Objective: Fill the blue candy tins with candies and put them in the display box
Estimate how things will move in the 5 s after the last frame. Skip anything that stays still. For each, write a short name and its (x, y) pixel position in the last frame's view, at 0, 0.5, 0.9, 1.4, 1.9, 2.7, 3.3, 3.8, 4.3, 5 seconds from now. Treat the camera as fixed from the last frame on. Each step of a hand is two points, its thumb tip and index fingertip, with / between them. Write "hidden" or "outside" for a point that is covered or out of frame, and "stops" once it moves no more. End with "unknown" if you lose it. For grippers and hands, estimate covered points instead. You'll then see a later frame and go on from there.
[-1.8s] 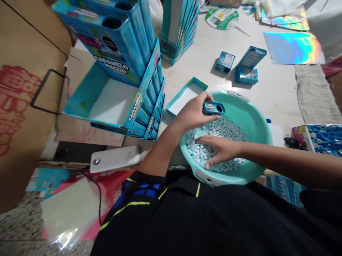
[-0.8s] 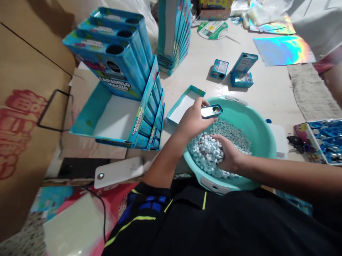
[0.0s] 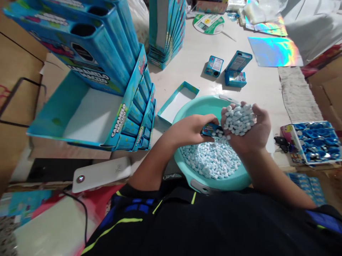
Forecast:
blue candy tin: (211, 131) (210, 132) (212, 130) (212, 127) (207, 121) (209, 120) (199, 104) (201, 106) (198, 103) (200, 108)
handful of blue and white candies: (239, 119) (236, 123) (235, 122) (229, 124) hidden hidden hidden hidden hidden hidden
left hand: (213, 142)/(219, 130) (214, 143)/(218, 129) (215, 143)/(218, 127) (219, 139)/(213, 120) (219, 132)/(216, 103) (218, 133)/(217, 108) (207, 112)/(202, 100) (207, 113)/(203, 103) (205, 109)/(198, 99) (208, 117)/(204, 104)
right hand: (250, 105)/(239, 106) (250, 106)/(236, 106) (256, 102)/(231, 112) (243, 108)/(227, 116) (219, 120)/(214, 122) (226, 126)/(217, 119) (215, 138)/(220, 136) (201, 160)/(202, 150) (189, 153)/(184, 128) (208, 177)/(182, 157)

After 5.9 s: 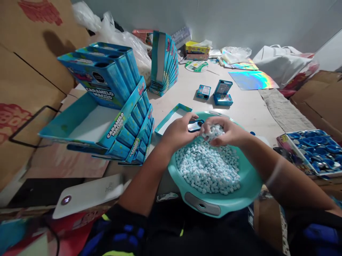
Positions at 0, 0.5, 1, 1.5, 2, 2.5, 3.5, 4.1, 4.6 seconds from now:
blue candy tin: (195, 126) (204, 138) (202, 138) (202, 137) (201, 136) (201, 129) (196, 123) (197, 123) (196, 120)
handful of blue and white candies: (214, 132) (218, 117) (212, 120) (213, 121) (210, 119) hidden hidden hidden hidden
left hand: (200, 133)/(200, 120) (207, 147)/(208, 133) (208, 147)/(210, 136) (207, 147)/(209, 136) (207, 146)/(209, 136) (206, 137)/(205, 124) (211, 134)/(202, 114) (208, 130)/(199, 115) (206, 128)/(197, 112)
right hand: (207, 144)/(206, 134) (215, 112)/(219, 107) (208, 118)/(214, 113) (212, 115)/(217, 113) (222, 107)/(220, 118) (214, 109)/(207, 101) (201, 134)/(197, 129) (202, 131)/(201, 122) (203, 128)/(204, 119)

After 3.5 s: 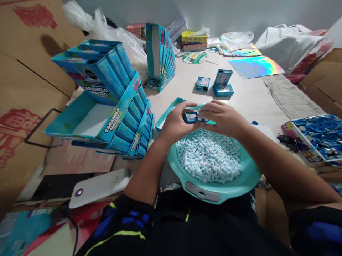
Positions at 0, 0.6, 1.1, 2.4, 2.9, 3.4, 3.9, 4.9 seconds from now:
blue candy tin: (193, 116) (194, 116) (193, 112) (283, 126) (283, 126) (283, 126) (283, 126) (281, 130)
left hand: (208, 125)/(198, 107) (205, 122)/(196, 108) (203, 120)/(194, 105) (205, 133)/(195, 127) (202, 132)/(194, 128) (202, 131)/(195, 128) (205, 133)/(195, 129) (204, 136)/(196, 131)
right hand: (198, 126)/(194, 122) (199, 123)/(198, 114) (200, 121)/(201, 111) (303, 144)/(303, 139) (291, 142)/(285, 141) (292, 141)/(284, 143) (291, 144)/(283, 144) (275, 135)/(303, 122)

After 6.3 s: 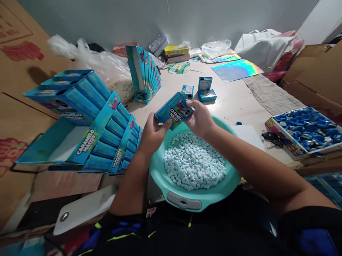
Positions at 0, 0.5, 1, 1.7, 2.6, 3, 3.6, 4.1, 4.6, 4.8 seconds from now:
blue candy tin: (174, 111) (174, 114) (167, 109) (173, 113) (174, 114) (176, 118) (166, 115) (165, 114) (234, 97) (260, 118)
left hand: (173, 119)/(165, 115) (171, 126)/(158, 109) (163, 125)/(149, 106) (166, 123)/(156, 106) (170, 125)/(159, 107) (176, 126)/(166, 114) (168, 119)/(158, 110) (164, 117)/(154, 109) (185, 144)/(183, 136) (182, 146)/(182, 141)
right hand: (186, 102)/(185, 101) (179, 111)/(178, 110) (182, 109)/(181, 110) (182, 112)/(178, 110) (182, 111)/(179, 109) (181, 113)/(178, 111) (182, 113)/(180, 115) (178, 103)/(170, 111) (234, 97)/(240, 94) (260, 116)/(266, 115)

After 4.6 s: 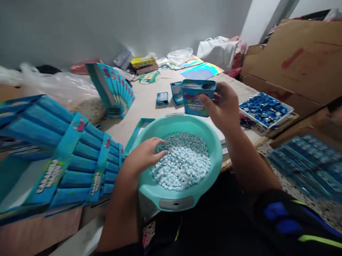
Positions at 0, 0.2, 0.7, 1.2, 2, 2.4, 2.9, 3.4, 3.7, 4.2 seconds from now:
blue candy tin: (198, 97) (227, 111) (236, 120) stops
left hand: (169, 150)/(167, 143) (167, 152)/(167, 148) (174, 153)/(169, 145) (197, 147)/(201, 140) (196, 142)/(197, 146) (203, 136)/(203, 136) (245, 112)/(246, 110) (248, 116)/(251, 106) (248, 114)/(248, 107) (248, 107)/(244, 105)
right hand: (197, 97)/(202, 95) (225, 109)/(230, 106) (271, 120)/(258, 117) (270, 121)/(256, 124) (262, 121)/(251, 125) (256, 122)/(249, 126) stops

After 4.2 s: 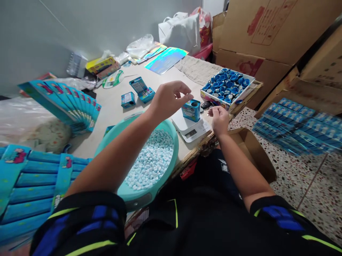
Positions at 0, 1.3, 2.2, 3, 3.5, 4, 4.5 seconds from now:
blue candy tin: (191, 110) (191, 110) (191, 110) (191, 110) (194, 113) (24, 118) outside
left hand: (190, 96)/(189, 95) (198, 102)/(199, 100) (197, 101)/(197, 100) (161, 148)/(158, 143) (49, 171)/(38, 157) outside outside
right hand: (214, 107)/(209, 111) (214, 108)/(210, 112) (215, 107)/(211, 110) (217, 107)/(217, 107) (195, 120)/(193, 100) outside outside

